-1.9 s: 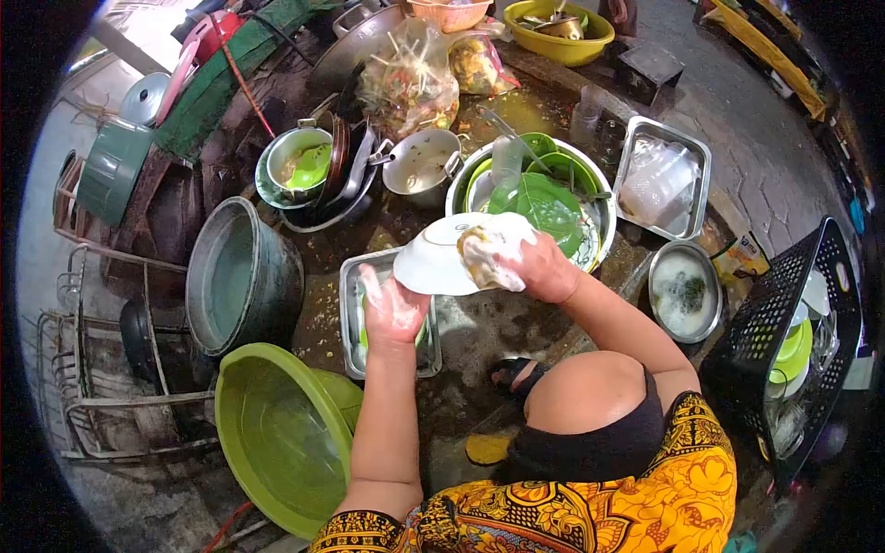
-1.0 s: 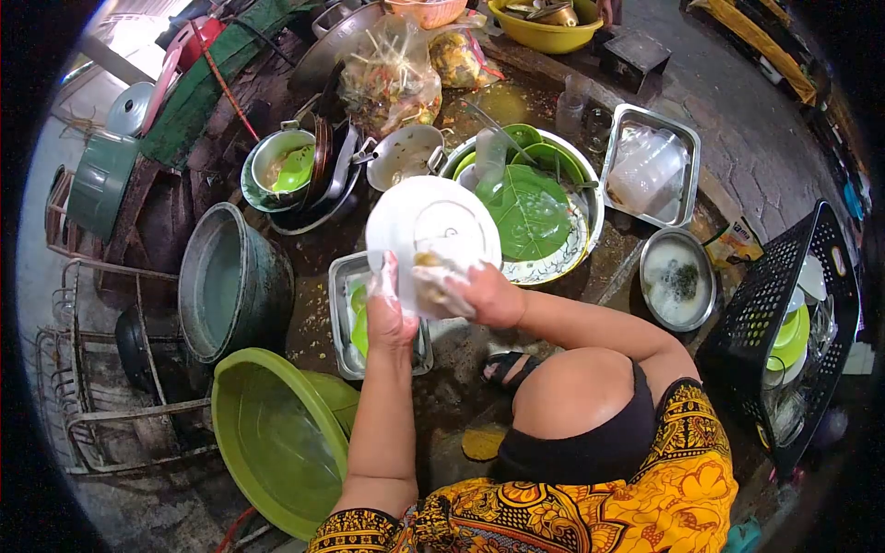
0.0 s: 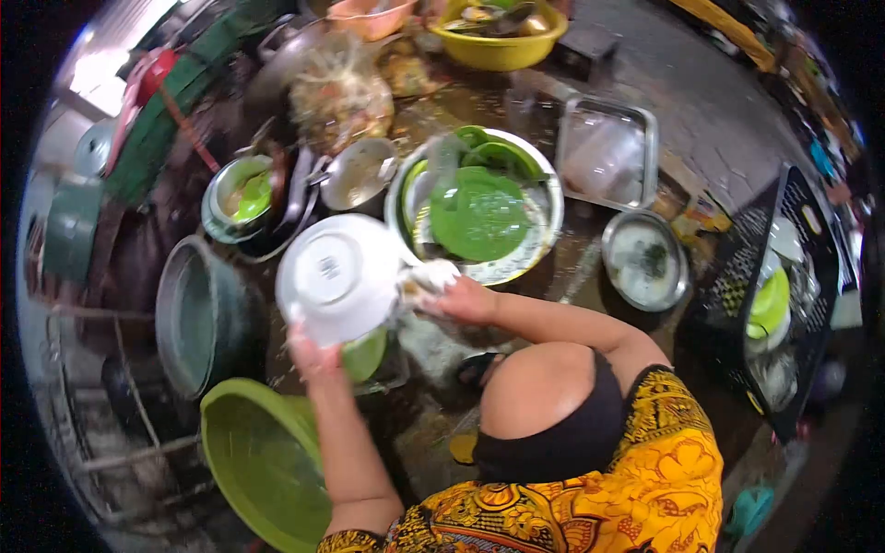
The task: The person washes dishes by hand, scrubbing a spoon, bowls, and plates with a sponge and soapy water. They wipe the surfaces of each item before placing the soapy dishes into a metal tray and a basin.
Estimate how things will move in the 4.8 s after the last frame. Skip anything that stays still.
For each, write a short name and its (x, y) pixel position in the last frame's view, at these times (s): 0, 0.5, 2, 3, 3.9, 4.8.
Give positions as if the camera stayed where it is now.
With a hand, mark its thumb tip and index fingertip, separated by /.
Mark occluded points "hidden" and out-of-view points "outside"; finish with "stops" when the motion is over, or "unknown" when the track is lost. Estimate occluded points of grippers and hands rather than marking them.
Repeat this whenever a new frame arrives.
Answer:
white plate with blue floral print: (339, 276) (329, 324) (343, 342) (343, 342) (343, 342) hidden
yellow soapy sponge: (425, 283) (673, 221) (443, 273) (398, 248) (419, 313) (415, 264)
green leaf-shaped plate: (478, 213) (478, 213) (456, 251) (425, 288) (359, 291) (344, 344)
left hand: (298, 308)/(308, 289) (320, 335)/(319, 335) (410, 259)/(428, 257) (362, 299)/(381, 289) (331, 325)/(335, 316) (366, 354)/(364, 353)
right hand: (430, 307)/(410, 299) (663, 213)/(679, 214) (448, 301)/(430, 272) (404, 278)/(385, 259) (410, 291)/(403, 302) (417, 281)/(415, 254)

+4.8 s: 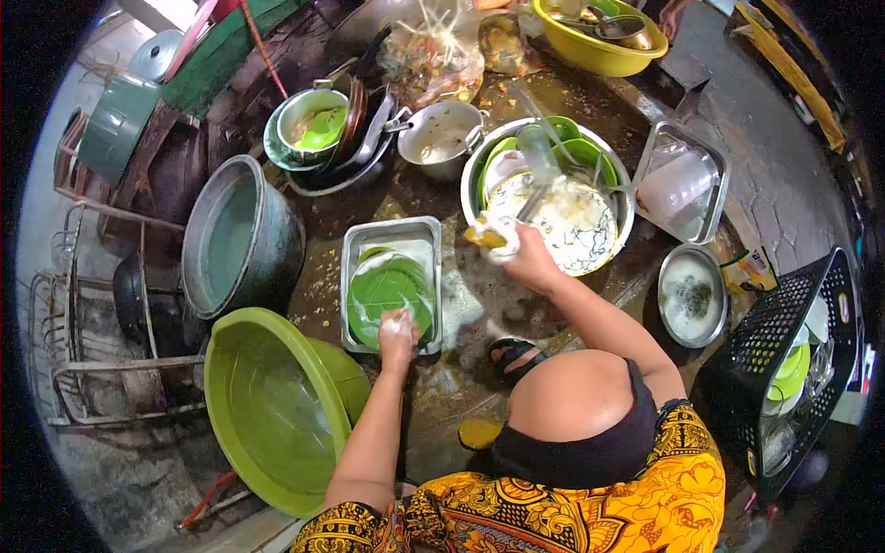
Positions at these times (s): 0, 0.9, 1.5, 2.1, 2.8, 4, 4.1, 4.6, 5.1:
yellow soapy sponge: (492, 236) (583, 181) (487, 247) (541, 201) (499, 251) (469, 257) (460, 274) (469, 275) (478, 276)
long metal serving spoon: (531, 203) (544, 233) (476, 285) (517, 247) (473, 305) (450, 308) (445, 308) (440, 316) (413, 279)
left hand: (408, 314)/(406, 313) (504, 273)/(498, 265) (481, 298)/(479, 294) (470, 303)/(471, 298) (481, 315)/(473, 314) (455, 335)/(442, 326) (448, 328)/(435, 315) (448, 334)/(438, 329) (411, 323)/(402, 320)
right hand: (491, 254)/(494, 226) (579, 211)/(586, 187) (493, 268)/(488, 237) (533, 207)/(529, 205) (511, 278)/(508, 273) (478, 290)/(457, 267) (466, 307)/(447, 275) (469, 294)/(453, 277) (476, 302)/(461, 272)

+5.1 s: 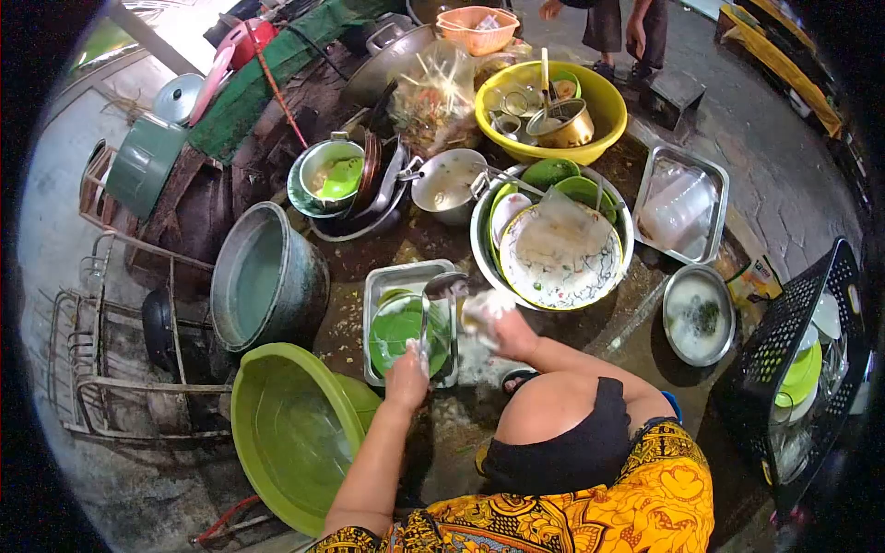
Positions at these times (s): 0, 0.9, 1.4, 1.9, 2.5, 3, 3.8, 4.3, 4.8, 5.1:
yellow soapy sponge: (484, 312) (550, 219) (568, 234) (524, 270) (472, 281) (490, 281) (484, 358) (478, 377) stops
long metal serving spoon: (426, 317) (376, 321) (368, 336) (369, 344) stops
clear drinking glass: (563, 217) (570, 216) (558, 240) (514, 285) (467, 324) (471, 333) (473, 353) (464, 375) (466, 376) (466, 369)
left hand: (425, 356)/(417, 354) (383, 351)/(381, 351) (374, 358)/(374, 357) (473, 314)/(437, 275) (448, 298)/(475, 294) (469, 322)/(476, 314) (472, 381)/(477, 332) (476, 396)/(475, 349) stops
right hand: (483, 336)/(468, 309) (551, 232)/(549, 229) (567, 252)/(569, 244) (523, 292)/(521, 272) (482, 315)/(467, 282) (491, 289)/(488, 272) (490, 383)/(471, 378) (502, 397)/(486, 395) (493, 399)/(470, 397) (486, 392)/(478, 388)

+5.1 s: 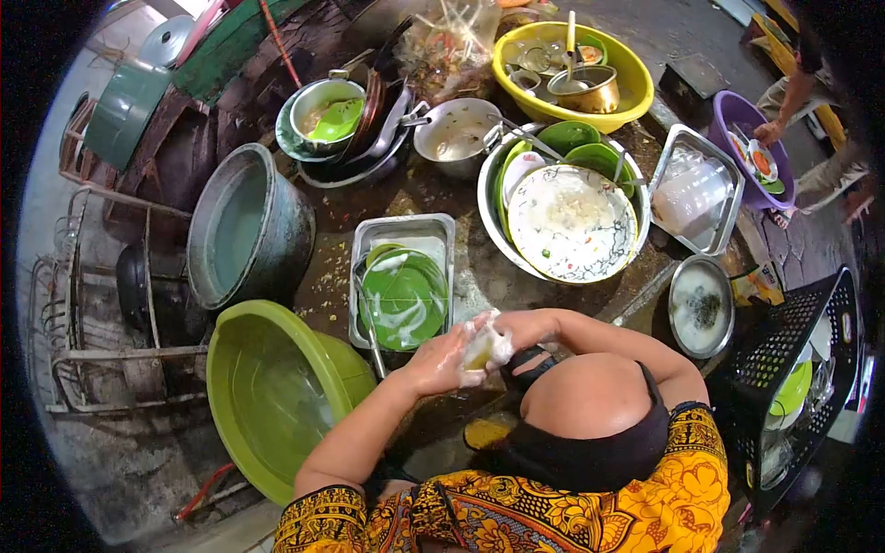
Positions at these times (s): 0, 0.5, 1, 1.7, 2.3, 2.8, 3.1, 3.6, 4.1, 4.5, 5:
yellow soapy sponge: (484, 350) (587, 236) (583, 267) (551, 241) (506, 209) (510, 207) (486, 269) (498, 269) (534, 222) (580, 256) (691, 298)
clear drinking glass: (476, 344) (414, 264) (419, 241) stops
marbled white bowl with yellow rim: (571, 223) (571, 223) (571, 221) (553, 221) (529, 253) (508, 245) (499, 228) (499, 237) (499, 249) (498, 247) (506, 247)
left hand: (482, 379)/(486, 314) (425, 261)/(387, 246) (410, 226)/(372, 233) (474, 224)/(471, 221) (486, 259)/(478, 240) (472, 255)/(461, 241) (458, 247)/(453, 234) (462, 254)/(452, 237) (463, 270)/(455, 253) (455, 270)/(442, 254) (465, 273)/(450, 254)
right hand: (494, 369)/(484, 364) (585, 258)/(586, 235) (593, 289)/(582, 258) (552, 268)/(555, 236) (510, 225)/(508, 200) (508, 219)/(515, 204) (491, 287)/(490, 268) (501, 284)/(499, 270) (515, 244)/(522, 232) (575, 269)/(580, 257) (683, 306)/(691, 296)

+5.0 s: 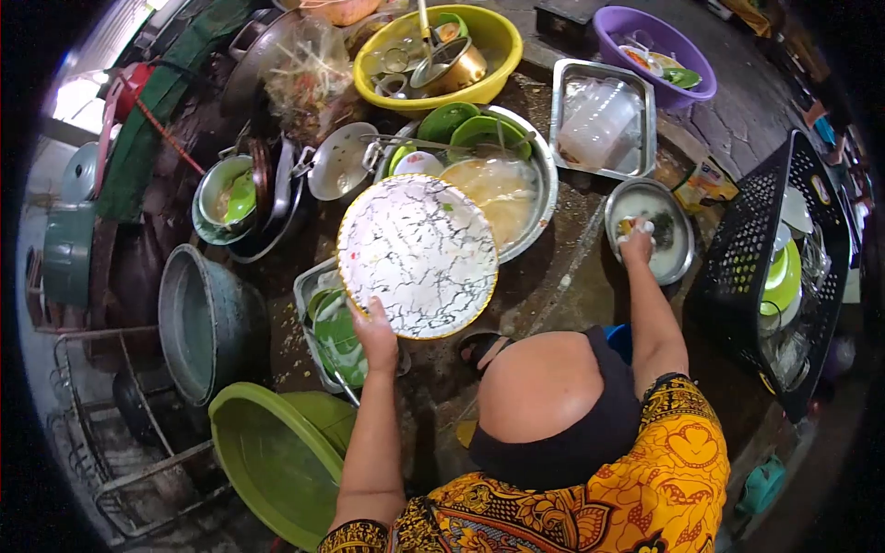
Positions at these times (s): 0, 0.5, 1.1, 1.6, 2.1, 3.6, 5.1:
yellow soapy sponge: (633, 228) (464, 263) (413, 301) (379, 287) (430, 264) (374, 233) (382, 248)
marbled white bowl with yellow rim: (418, 256) (416, 258) (422, 268) (446, 267) (378, 252) (361, 271) (315, 279)
left hand: (375, 300)/(357, 287) (381, 299)/(364, 286) (389, 310)/(379, 298) (411, 313)/(398, 297) (354, 297)/(334, 282) (346, 280)/(351, 271) (280, 313)/(285, 295)
right hand: (628, 239)/(633, 225) (471, 278)/(462, 253) (425, 305)/(407, 293) (386, 301)/(377, 275) (438, 282)/(432, 253) (366, 264)/(355, 215) (375, 263)/(382, 232)

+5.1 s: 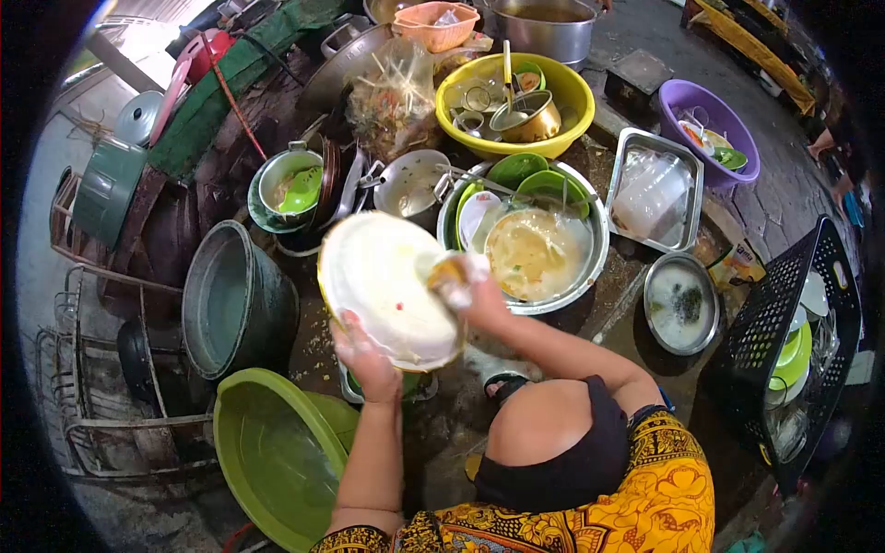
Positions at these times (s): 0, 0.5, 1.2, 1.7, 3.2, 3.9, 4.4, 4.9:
yellow soapy sponge: (452, 276) (584, 244) (589, 237) (563, 249) (537, 242) (675, 290) (670, 297) (468, 310)
marbled white bowl with yellow rim: (393, 290) (310, 292) (320, 288) (373, 346) (379, 352) stops
cream-white shallow plate: (534, 254) (534, 254) (529, 254) (530, 255) (505, 242) (474, 244) (481, 280) (494, 294)
left hand: (348, 314)/(353, 298) (280, 303)/(276, 304) (318, 325)/(318, 324) (417, 389)/(408, 374) (535, 285)/(524, 268) (459, 252)/(454, 244) (443, 291)/(451, 283) (458, 324)/(462, 312)
right hand: (444, 288)/(454, 261) (579, 241)/(592, 239) (579, 239)/(594, 232) (562, 234)/(569, 236) (548, 224)/(529, 228) (672, 292)/(687, 281) (663, 303)/(676, 283) (473, 319)/(457, 301)

